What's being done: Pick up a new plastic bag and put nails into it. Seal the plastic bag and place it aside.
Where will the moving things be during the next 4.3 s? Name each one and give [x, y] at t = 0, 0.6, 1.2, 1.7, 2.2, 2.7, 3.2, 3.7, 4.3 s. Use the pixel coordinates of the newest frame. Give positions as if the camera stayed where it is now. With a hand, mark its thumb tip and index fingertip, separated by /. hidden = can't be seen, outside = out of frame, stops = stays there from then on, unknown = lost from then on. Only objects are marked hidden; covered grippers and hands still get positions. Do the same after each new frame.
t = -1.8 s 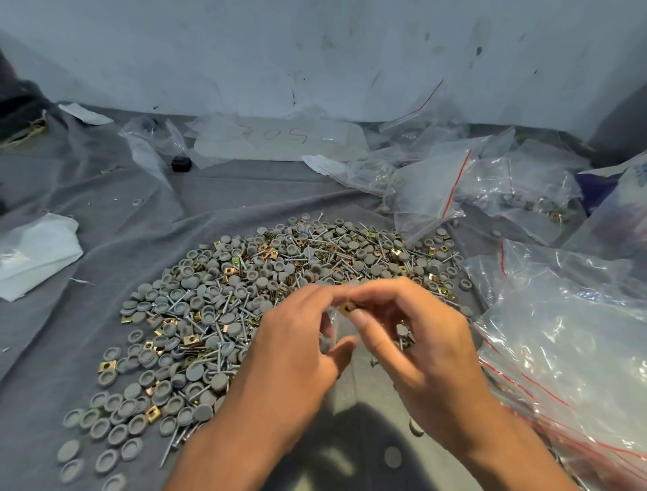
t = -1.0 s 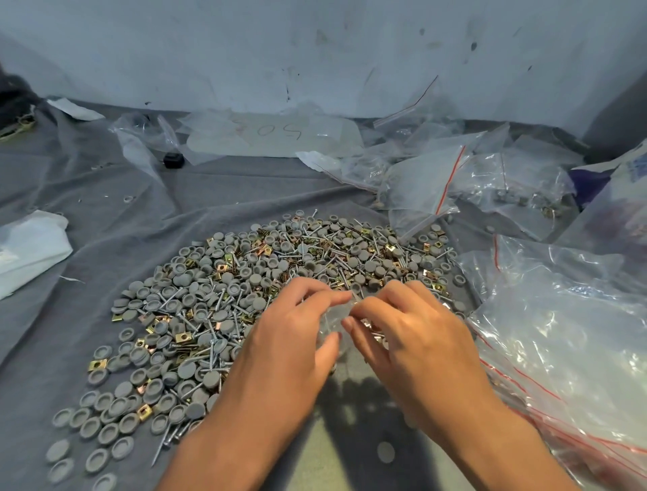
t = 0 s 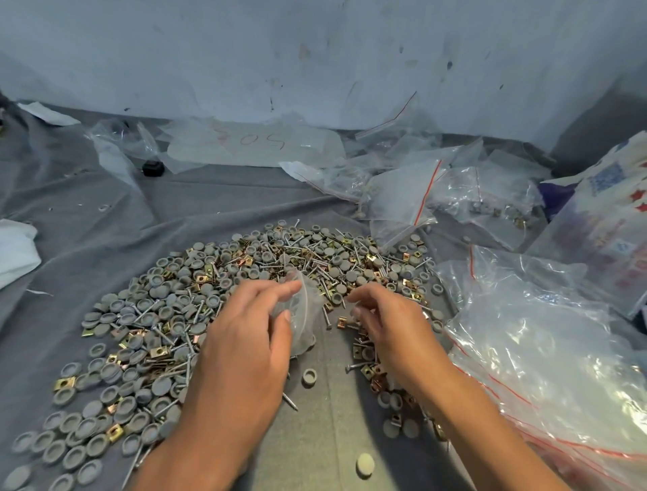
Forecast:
clear zip bag with red strip: [301, 316] [299, 319] [312, 331] [329, 332] [330, 336] [320, 334] stops
square brass nut: [344, 323] [343, 313] [319, 330] hidden hidden hidden hidden hidden hidden
left hand: [288, 312]/[302, 280] [300, 318]/[311, 284] [331, 353]/[331, 298] [353, 367]/[344, 296] [298, 306]/[275, 273] [289, 289]/[270, 272] [305, 298]/[280, 281] [306, 293]/[283, 273] [301, 291]/[282, 266]
right hand: [355, 307]/[345, 299] [336, 322]/[332, 301] [318, 325]/[322, 296] [359, 309]/[337, 307] [361, 289]/[369, 264] [342, 282]/[352, 251] [328, 297]/[347, 262] [327, 297]/[346, 257] [329, 286]/[339, 258]

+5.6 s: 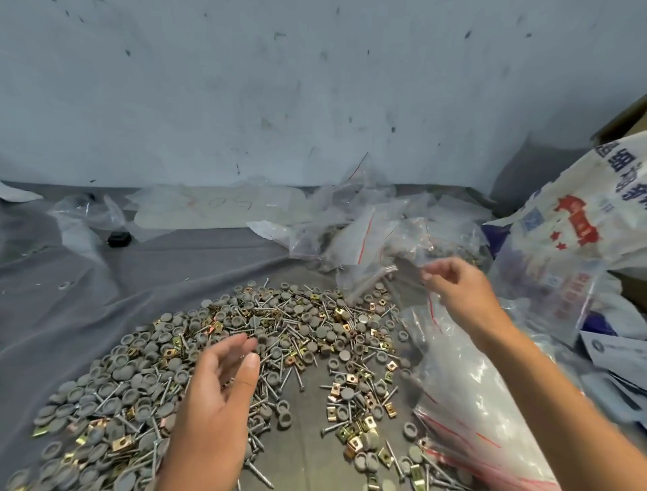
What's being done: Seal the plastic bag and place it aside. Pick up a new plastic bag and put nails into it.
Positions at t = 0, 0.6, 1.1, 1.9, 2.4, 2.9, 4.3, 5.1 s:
clear zip bag with red strip: hidden hidden [309, 416] [254, 377] [234, 364] [233, 354] [205, 332] [208, 340]
bunch of grey plastic caps: hidden hidden hidden hidden hidden [291, 414] hidden [245, 446]
left hand: [256, 363]/[253, 333] [274, 370]/[276, 351] [265, 365]/[268, 367] [252, 350]/[218, 319] [246, 380]/[245, 375] [253, 388]/[258, 364] [225, 355]/[176, 312] [229, 364]/[191, 313]
right hand: [421, 274]/[422, 271] [470, 336]/[468, 345] [331, 345]/[305, 348] [290, 370]/[295, 346] [271, 401]/[280, 374] [279, 422]/[280, 407] outside [252, 449]/[244, 438]

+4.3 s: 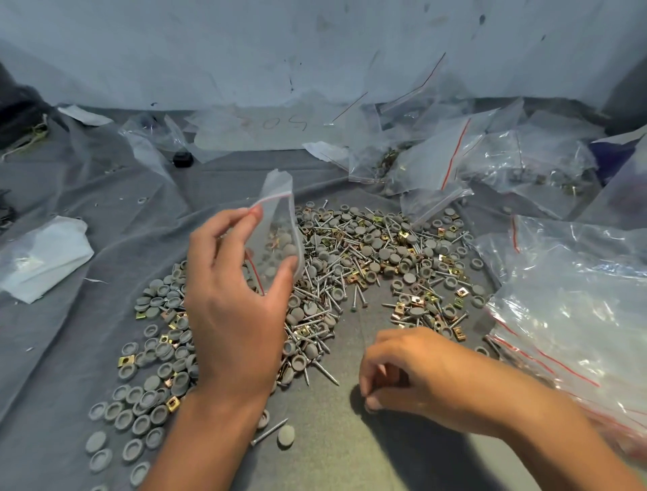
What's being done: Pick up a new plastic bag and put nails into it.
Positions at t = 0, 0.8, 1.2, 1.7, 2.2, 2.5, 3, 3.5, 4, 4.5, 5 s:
clear zip bag with red strip: [273, 233] [275, 243] [293, 261] [290, 263] [318, 270] [302, 264] [297, 267] [307, 267] [316, 274] stops
bunch of grey plastic caps: hidden [312, 345] [301, 375] [320, 352] [330, 288] hidden hidden hidden hidden hidden hidden
grey plastic cap: hidden hidden hidden hidden hidden [287, 384] [281, 389] [324, 303] hidden hidden hidden
left hand: [293, 258]/[244, 211] [297, 268]/[257, 214] [308, 287]/[280, 229] [303, 294]/[281, 229] [322, 321]/[325, 257] [313, 299]/[290, 237] [309, 298]/[286, 236] [319, 312]/[302, 245] [324, 317]/[309, 250] stops
right hand: [363, 405]/[358, 390] [318, 349]/[312, 338] [309, 380]/[303, 373] [312, 352]/[311, 342] [337, 291]/[337, 269] [306, 368]/[313, 340] [280, 398]/[285, 386] [328, 302]/[325, 287] [379, 284]/[376, 271] [425, 288]/[430, 284] [428, 296]/[420, 283]

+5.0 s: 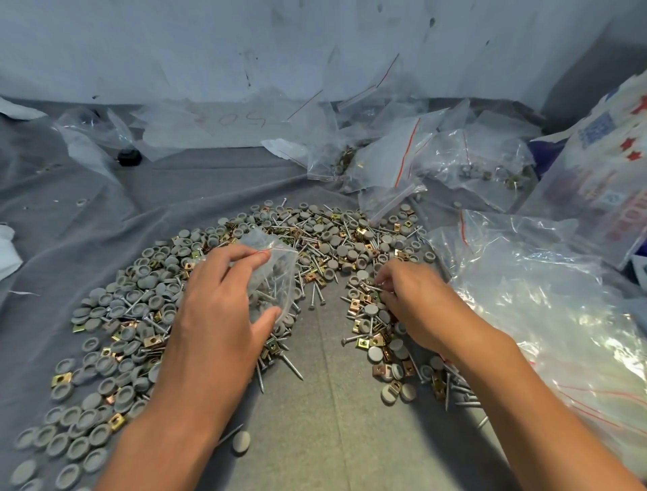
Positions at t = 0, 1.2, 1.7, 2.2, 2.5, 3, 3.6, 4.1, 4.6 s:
bunch of steel nails: [374, 288] [369, 286] [291, 290] hidden hidden hidden hidden hidden hidden
few steel nails: hidden hidden hidden hidden hidden hidden [419, 341] [373, 269] [287, 289]
left hand: [282, 319]/[263, 253] [281, 320]/[263, 254] [281, 324]/[269, 258] [278, 328]/[269, 262] [285, 324]/[270, 257] [282, 323]/[265, 255] [280, 324]/[263, 256] [282, 329]/[267, 263] [286, 328]/[279, 261]
right hand: [385, 290]/[378, 277] [367, 286]/[376, 284] [298, 297]/[299, 279] [286, 295]/[279, 270] [288, 299]/[291, 291] [463, 411]/[448, 359] [424, 355]/[409, 329] [377, 274]/[377, 268] [293, 300]/[289, 274]

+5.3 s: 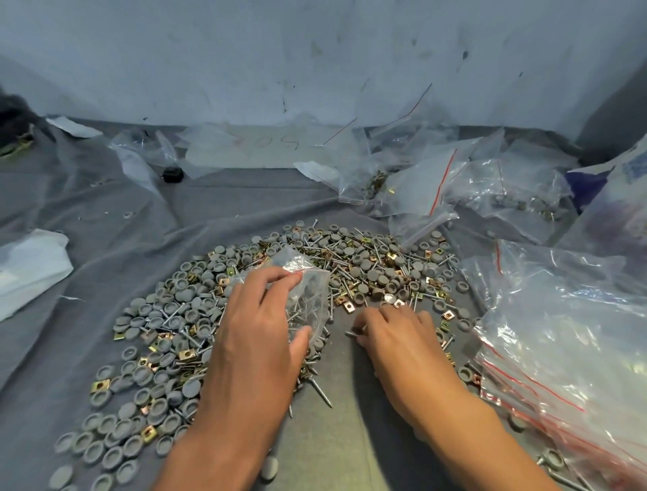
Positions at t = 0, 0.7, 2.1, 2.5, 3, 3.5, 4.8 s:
steel nail: [354, 334] [325, 310] hidden hidden hidden hidden hidden
right hand: [362, 331]/[356, 314] [327, 310]/[330, 306] [345, 281]/[340, 282] [352, 321]/[357, 307] [335, 287]/[336, 276] [350, 296]/[346, 289] [391, 264]/[386, 268]

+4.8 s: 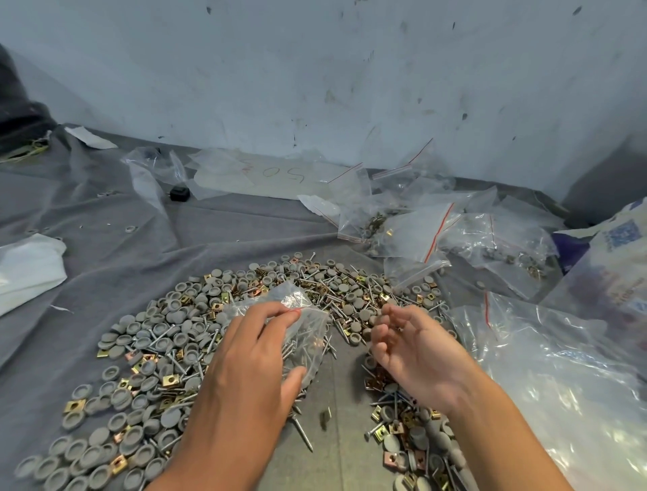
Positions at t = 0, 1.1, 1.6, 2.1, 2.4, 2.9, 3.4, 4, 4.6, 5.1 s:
clear zip bag with red strip: [301, 328] [301, 330] [303, 331] [303, 331] [303, 331] [304, 332] [305, 332] [296, 326] [300, 331] [329, 342]
bunch of square brass nuts: [326, 416] [326, 416] [326, 416] [316, 461] [334, 402] [393, 348] [369, 348] [328, 347] hidden hidden
left hand: [304, 394]/[292, 320] [303, 386]/[292, 316] [304, 380]/[294, 313] [303, 382]/[292, 313] [304, 386]/[293, 315] [305, 386]/[295, 314] [307, 392]/[299, 318] [303, 393]/[300, 318] [313, 375]/[308, 313] [313, 382]/[334, 302]
right hand: [385, 308]/[379, 311] [372, 348]/[367, 350] [356, 365]/[344, 372] [305, 478]/[307, 440] [331, 390]/[340, 408] [368, 345]/[381, 354] [328, 331]/[334, 335] [359, 307]/[306, 322] [332, 356]/[308, 317] [364, 328]/[342, 322]

